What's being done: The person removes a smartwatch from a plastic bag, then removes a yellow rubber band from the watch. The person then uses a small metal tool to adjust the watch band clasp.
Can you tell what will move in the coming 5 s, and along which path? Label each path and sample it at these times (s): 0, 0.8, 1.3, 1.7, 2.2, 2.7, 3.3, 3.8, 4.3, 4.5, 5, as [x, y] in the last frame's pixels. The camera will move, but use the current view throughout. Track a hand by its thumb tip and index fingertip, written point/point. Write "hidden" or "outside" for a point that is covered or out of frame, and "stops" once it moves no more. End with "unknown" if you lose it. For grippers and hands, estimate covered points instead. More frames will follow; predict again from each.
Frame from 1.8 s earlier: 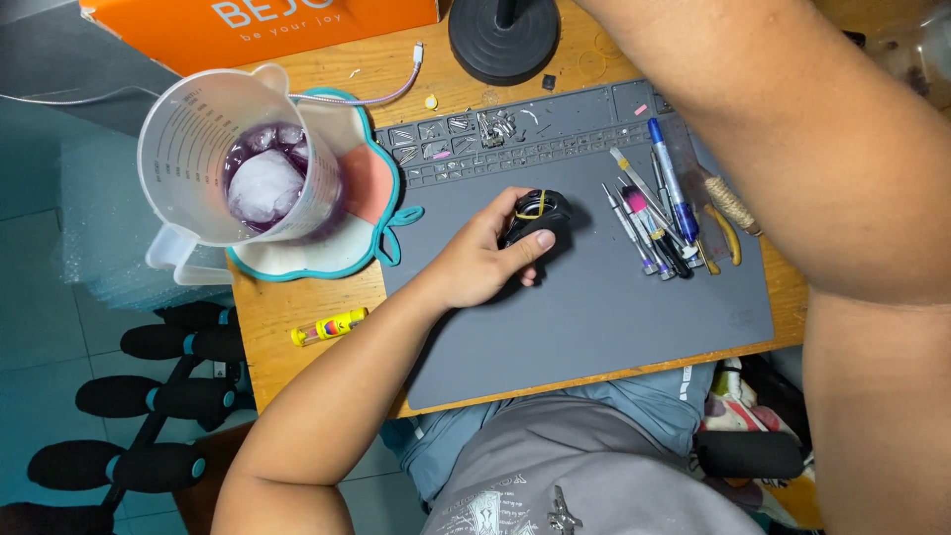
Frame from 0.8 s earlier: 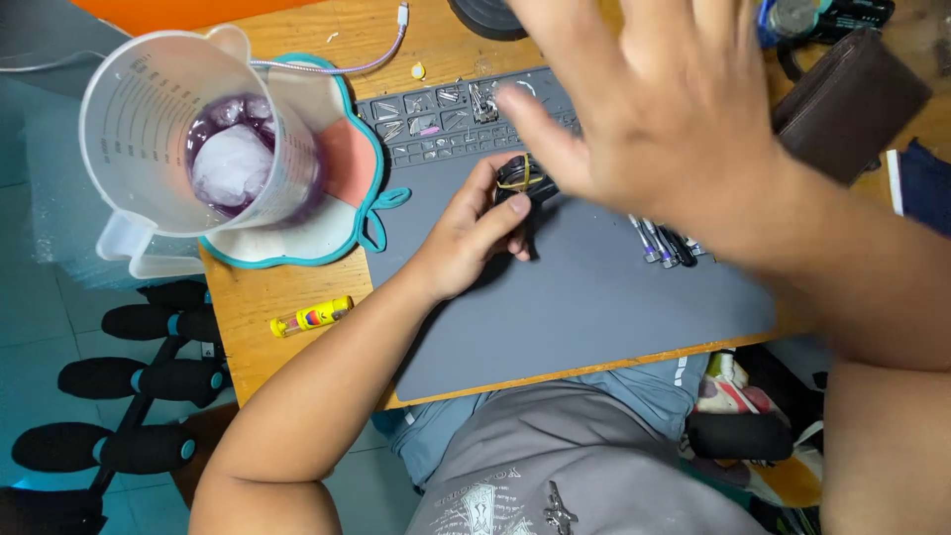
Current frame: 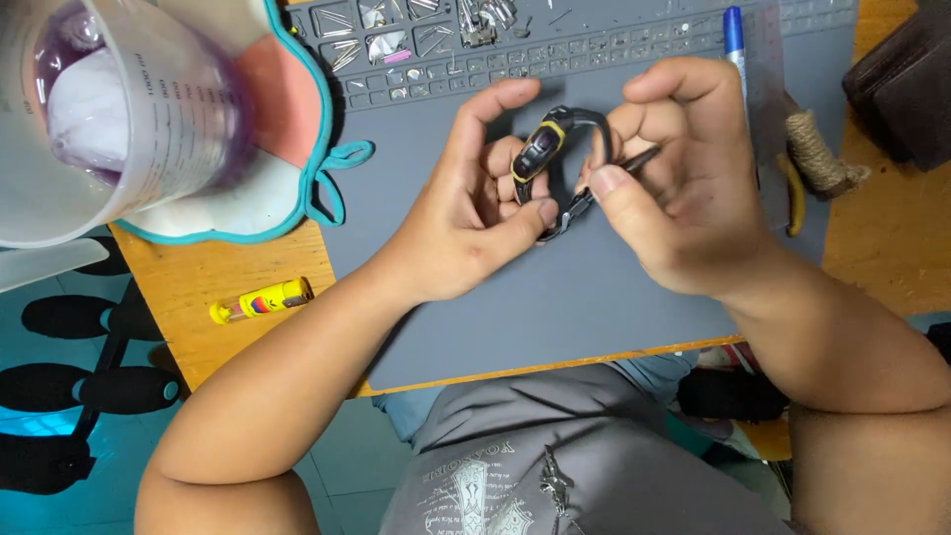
black watch with yellow rubber band: [553, 160] [539, 167] [536, 196] [539, 202] [549, 197] [561, 176] [570, 179] [581, 178] [537, 208] [542, 218] [465, 230]
metal watch buckle: [566, 220] [591, 174] [590, 183] [606, 180] [617, 183] [631, 149] [594, 152] [577, 182] [561, 178] [498, 132] [384, 73]
left hand: [555, 212]/[535, 94] [561, 213]/[535, 130] [555, 215]/[554, 166] [549, 222]/[541, 174] [549, 218]/[535, 176] [543, 209]/[519, 174] [557, 219]/[551, 198] [554, 217]/[574, 191] [544, 212]/[525, 198] [500, 174]/[472, 159] [385, 104]/[390, 48]
right hand: [600, 172]/[635, 103] [576, 190]/[585, 148] [579, 207]/[579, 163] [605, 196]/[599, 148] [581, 201]/[575, 156] [654, 136]/[659, 74] [627, 134]/[619, 105] [622, 144]/[603, 135] [565, 212]/[563, 134] [583, 176]/[580, 147] [546, 306]/[532, 283]

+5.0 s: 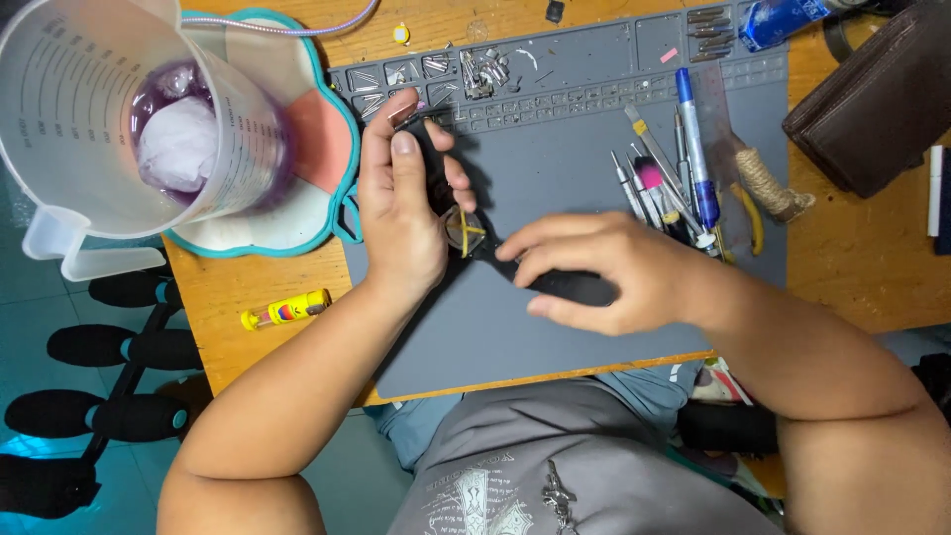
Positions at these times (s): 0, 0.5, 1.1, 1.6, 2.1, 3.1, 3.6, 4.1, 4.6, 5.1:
black watch with yellow rubber band: [468, 235] [502, 248] [523, 246] [530, 242] [529, 240] [534, 236] [535, 235] [527, 248] [525, 258] [527, 250]
blue and silver marker pen: [695, 146] [695, 146] [695, 146] [704, 127] [744, 122] [810, 86] [785, 117] [742, 135] stops
translucent ruler: [719, 134] [719, 134] [719, 134] [731, 106] [758, 88] hidden hidden hidden hidden [795, 156]
metal watch buckle: [407, 114] [480, 147] [507, 161] [518, 167] [518, 168] [523, 169] [528, 171] [538, 180] [542, 198] [541, 210]
left hand: [407, 137]/[412, 97] [474, 160]/[489, 132] [501, 173]/[517, 154] [508, 175]/[524, 159] [509, 177]/[525, 161] [514, 178]/[529, 165] [517, 182]/[521, 161] [523, 194]/[530, 175] [539, 212]/[544, 198] [539, 220]/[531, 219]
right hand: [535, 297]/[524, 279] [717, 449]/[655, 434] [610, 321]/[627, 323] [715, 169]/[723, 139] [747, 160]/[762, 105] [715, 174]/[748, 124] [804, 99]/[811, 78] unknown

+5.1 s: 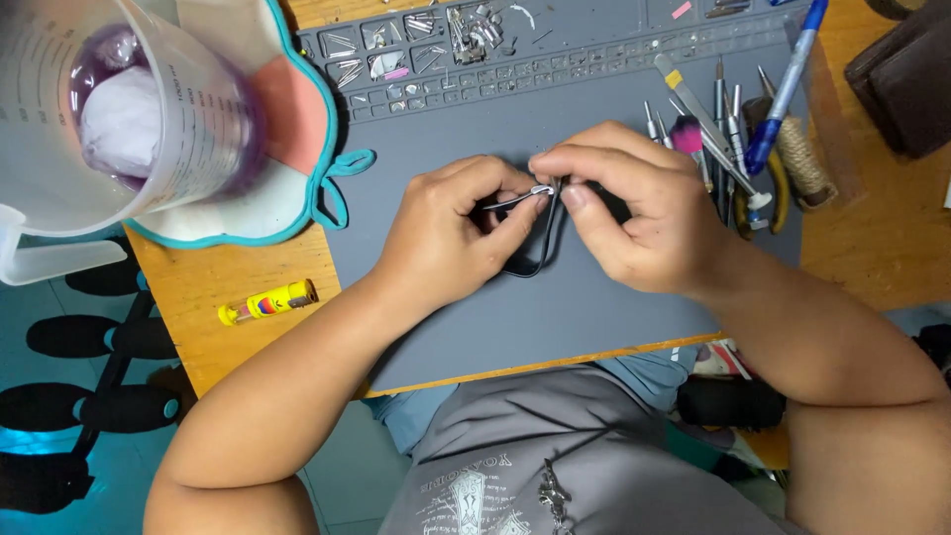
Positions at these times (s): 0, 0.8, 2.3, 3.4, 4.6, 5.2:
black watch with yellow rubber band: [526, 235] [518, 236] [510, 215] [524, 213] stops
thin metal spring bar tool: [562, 184] [540, 190] [553, 193] hidden [560, 195] [558, 202]
right hand: [573, 178]/[545, 156] [559, 191]/[546, 190] [557, 180]/[545, 186] [549, 192]/[548, 196] stops

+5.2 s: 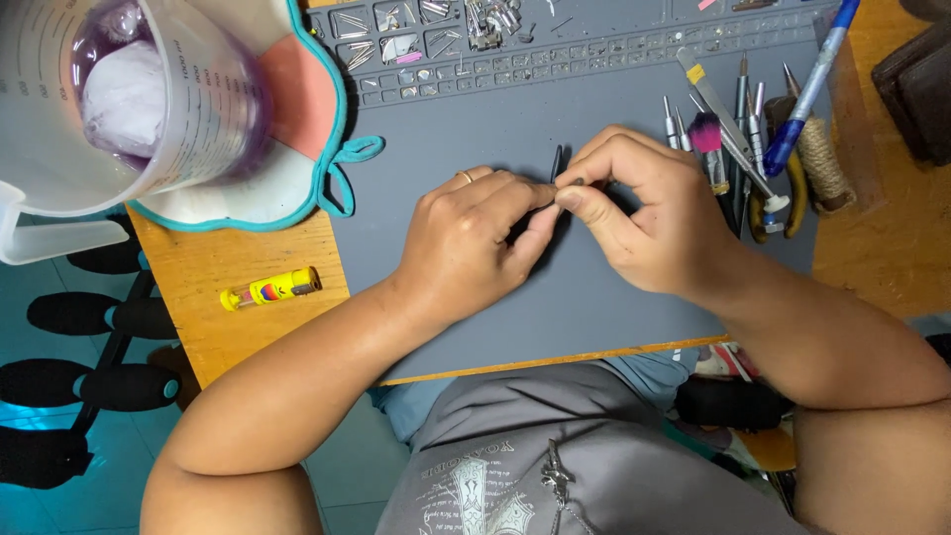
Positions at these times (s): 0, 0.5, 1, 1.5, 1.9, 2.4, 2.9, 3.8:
black watch with yellow rubber band: [535, 211] [532, 227] [544, 225] [551, 213] [545, 214] [546, 220] [549, 234] [538, 233]
metal watch buckle: hidden [552, 186] [553, 159] [547, 157] [543, 159] [542, 166] [534, 175] [541, 168]
left hand: [552, 202]/[550, 201] [543, 204]/[548, 192] [539, 189]/[544, 149] [538, 176]/[557, 164] [533, 174]/[555, 173] [538, 181]/[555, 188] [542, 191]/[546, 197] [535, 179]/[554, 187]
right hand: [562, 179]/[562, 189] [566, 195]/[568, 187] [569, 175]/[580, 174] [571, 178]/[584, 168] [565, 185]/[582, 174] [565, 185]/[577, 184] [554, 192]/[569, 196] [560, 195]/[580, 191]

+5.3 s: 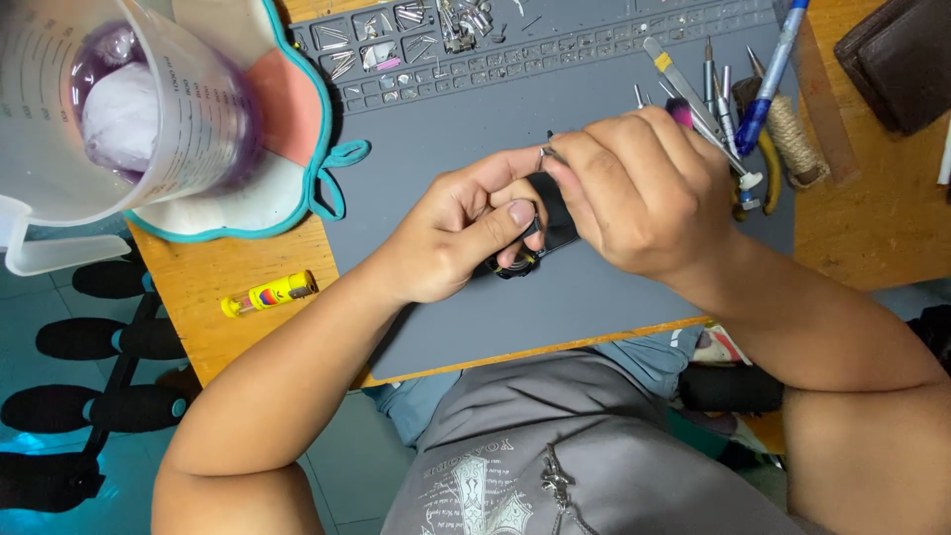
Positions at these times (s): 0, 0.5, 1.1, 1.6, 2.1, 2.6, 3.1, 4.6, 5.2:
black watch with yellow rubber band: [528, 241] [519, 247] [512, 233] [516, 219] [512, 217] [511, 211] [506, 222] [526, 215] [515, 211]
metal watch buckle: [545, 155] [585, 60] [582, 26] outside outside hidden hidden hidden hidden
small metal spring bar: hidden hidden hidden hidden hidden hidden [532, 216] [537, 187] [540, 167]
left hand: [523, 212]/[557, 155] [520, 207]/[558, 158] [497, 162]/[527, 133] [505, 191]/[496, 96] [500, 200]/[493, 111] [508, 195]/[503, 118] [525, 236]/[517, 135] [523, 202]/[518, 187] [496, 176]/[497, 158]
right hand: [557, 159]/[562, 140] [605, 58]/[604, 65] [572, 112]/[592, 107] [532, 213]/[517, 164] [536, 231]/[524, 193] [544, 220]/[533, 194] [553, 213]/[528, 193] [550, 177]/[550, 177] [566, 170]/[568, 170]

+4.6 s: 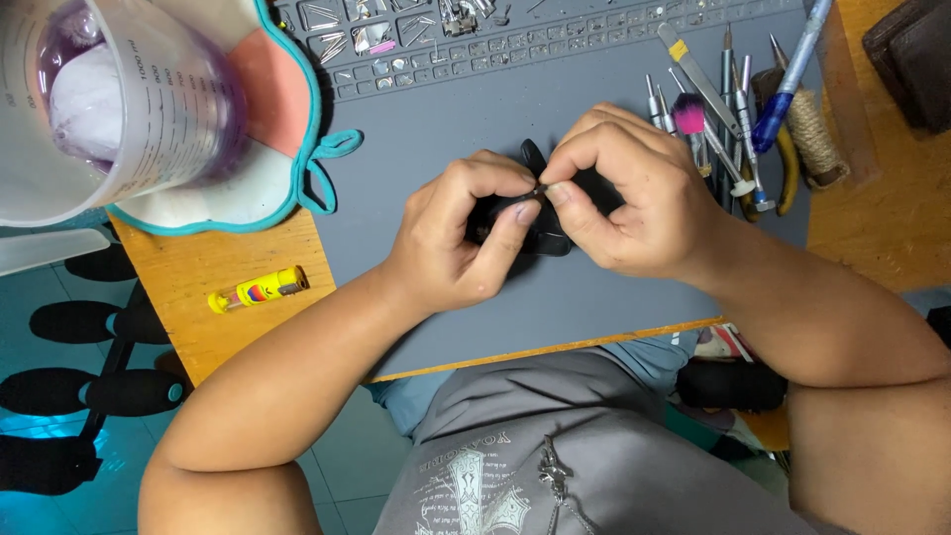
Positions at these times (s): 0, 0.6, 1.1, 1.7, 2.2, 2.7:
black watch with yellow rubber band: [528, 220] [516, 214] [505, 221] [517, 210] [520, 208] [503, 217]
small metal spring bar: [541, 189] [544, 166] hidden hidden hidden hidden
left hand: [525, 206]/[520, 190] [496, 177]/[498, 156] [506, 165]/[516, 143] [518, 174]/[506, 119] [525, 174]/[511, 118] [502, 159]/[507, 134]
right hand: [555, 178]/[555, 178] [573, 170]/[575, 170] [724, 11]/[707, 47] [542, 158]/[527, 113] [591, 94]/[576, 95] [636, 33]/[654, 46]

